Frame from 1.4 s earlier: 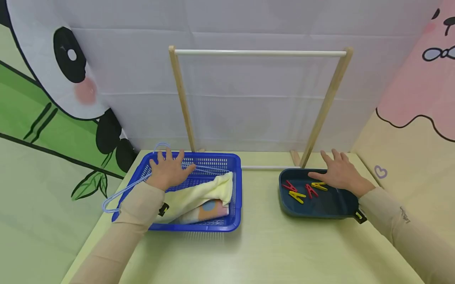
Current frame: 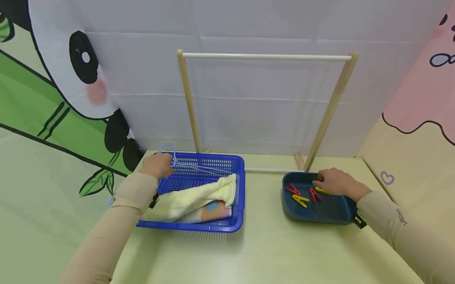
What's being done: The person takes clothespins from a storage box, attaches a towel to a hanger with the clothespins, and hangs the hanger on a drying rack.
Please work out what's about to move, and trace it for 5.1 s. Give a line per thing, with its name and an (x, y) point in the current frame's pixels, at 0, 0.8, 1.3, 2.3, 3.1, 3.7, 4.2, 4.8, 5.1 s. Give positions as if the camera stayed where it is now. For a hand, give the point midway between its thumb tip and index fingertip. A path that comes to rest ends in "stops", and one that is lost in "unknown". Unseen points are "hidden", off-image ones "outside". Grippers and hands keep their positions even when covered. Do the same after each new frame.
light blue wire hanger: (176, 163) (176, 163) (176, 163) (180, 157) (183, 151) (184, 149) (183, 147) (177, 141) (174, 139)
pale yellow towel: (195, 197) (195, 197) (195, 197) (194, 197) (194, 194) (193, 193) (193, 192) (190, 189) (190, 188)
left hand: (167, 165) (165, 162) (164, 164) (174, 160) (176, 155) (176, 152) (177, 152) (172, 146) (172, 143)
right hand: (308, 184) (308, 189) (308, 189) (305, 190) (297, 198) (296, 201) stops

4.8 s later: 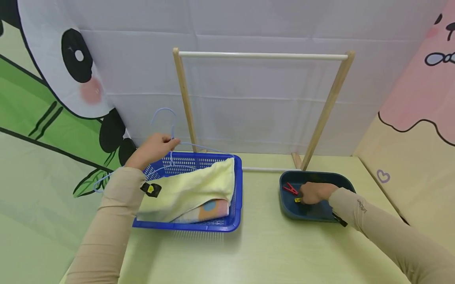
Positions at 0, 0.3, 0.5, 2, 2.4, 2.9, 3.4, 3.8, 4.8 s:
light blue wire hanger: (173, 140) (170, 139) (168, 137) (164, 124) (165, 117) (171, 114) (177, 114) (180, 117) (183, 126)
pale yellow towel: (188, 189) (187, 188) (186, 187) (189, 178) (189, 173) (194, 171) (199, 171) (200, 172) (200, 178)
yellow clothespin: (299, 200) (298, 200) (298, 201) (297, 190) (291, 185) (288, 177) (286, 177) (280, 170) (268, 160)
left hand: (169, 146) (168, 143) (166, 141) (163, 127) (164, 122) (170, 119) (176, 119) (179, 121) (179, 131)
right hand: (295, 201) (294, 201) (293, 201) (295, 188) (288, 184) (283, 175) (281, 175) (274, 169) (263, 160)

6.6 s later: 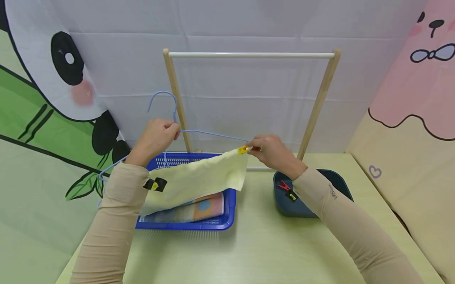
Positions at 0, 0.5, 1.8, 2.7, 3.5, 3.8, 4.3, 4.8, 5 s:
right hand: (240, 151) (238, 150) (233, 152) (244, 154) (271, 170) (277, 176) (281, 183) (278, 188) (278, 189)

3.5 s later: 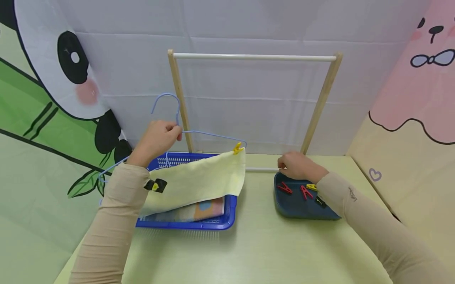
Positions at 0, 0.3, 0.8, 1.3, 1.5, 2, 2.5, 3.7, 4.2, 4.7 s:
light blue wire hanger: (180, 129) (179, 130) (180, 130) (180, 130) (180, 130) (180, 130) (180, 131) (179, 122) (183, 121) (189, 118)
pale yellow towel: (194, 181) (194, 182) (194, 182) (194, 182) (193, 182) (193, 182) (193, 182) (197, 175) (202, 174) (209, 171)
yellow clothespin: (237, 148) (238, 148) (237, 149) (237, 149) (237, 149) (237, 150) (237, 150) (243, 142) (248, 138) (254, 134)
left hand: (174, 135) (174, 135) (174, 135) (175, 136) (175, 137) (174, 137) (174, 138) (175, 126) (179, 124) (188, 122)
right hand: (272, 170) (278, 177) (282, 184) (278, 189) (278, 190) (278, 191) (278, 193) (283, 191) stops

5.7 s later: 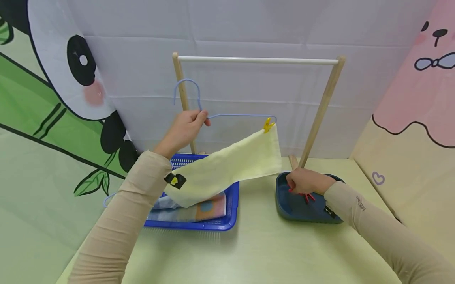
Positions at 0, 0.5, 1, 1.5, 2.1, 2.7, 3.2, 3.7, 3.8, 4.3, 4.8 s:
light blue wire hanger: (203, 115) (209, 118) (214, 110) (219, 116) (221, 123) (223, 125) stops
pale yellow towel: (224, 166) (227, 169) (239, 160) (242, 164) (242, 168) (243, 170) (245, 168) (247, 166) (247, 166) (249, 163) (249, 159)
yellow clothespin: (268, 125) (273, 126) (282, 113) (284, 121) (280, 124) (280, 126) (279, 123) (278, 122) (278, 122) (277, 121) (274, 114)
red clothespin: (291, 190) (290, 188) (289, 188) (286, 189) (275, 187) (260, 188) (249, 190) (242, 191) (240, 191) (237, 192) (236, 189)
left hand: (203, 118) (209, 119) (215, 112) (219, 118) (221, 124) stops
right hand: (285, 192) (285, 190) (285, 191) (281, 191) (266, 192) (252, 191) (241, 193) (234, 192) (232, 192) (232, 194) (233, 190)

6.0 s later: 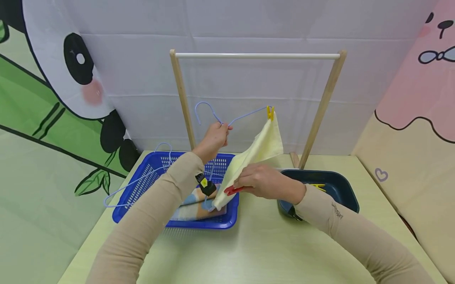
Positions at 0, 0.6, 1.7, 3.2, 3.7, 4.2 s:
pale yellow towel: (249, 159) (248, 159) (248, 160) (242, 166) (237, 170) (233, 169)
yellow clothespin: (270, 113) (269, 114) (269, 116) (275, 128) (280, 134) (276, 133)
red clothespin: (232, 190) (226, 194) (222, 195) (206, 196) hidden hidden
right hand: (231, 192) (226, 195) (222, 196) (233, 185) (243, 177) (253, 168)

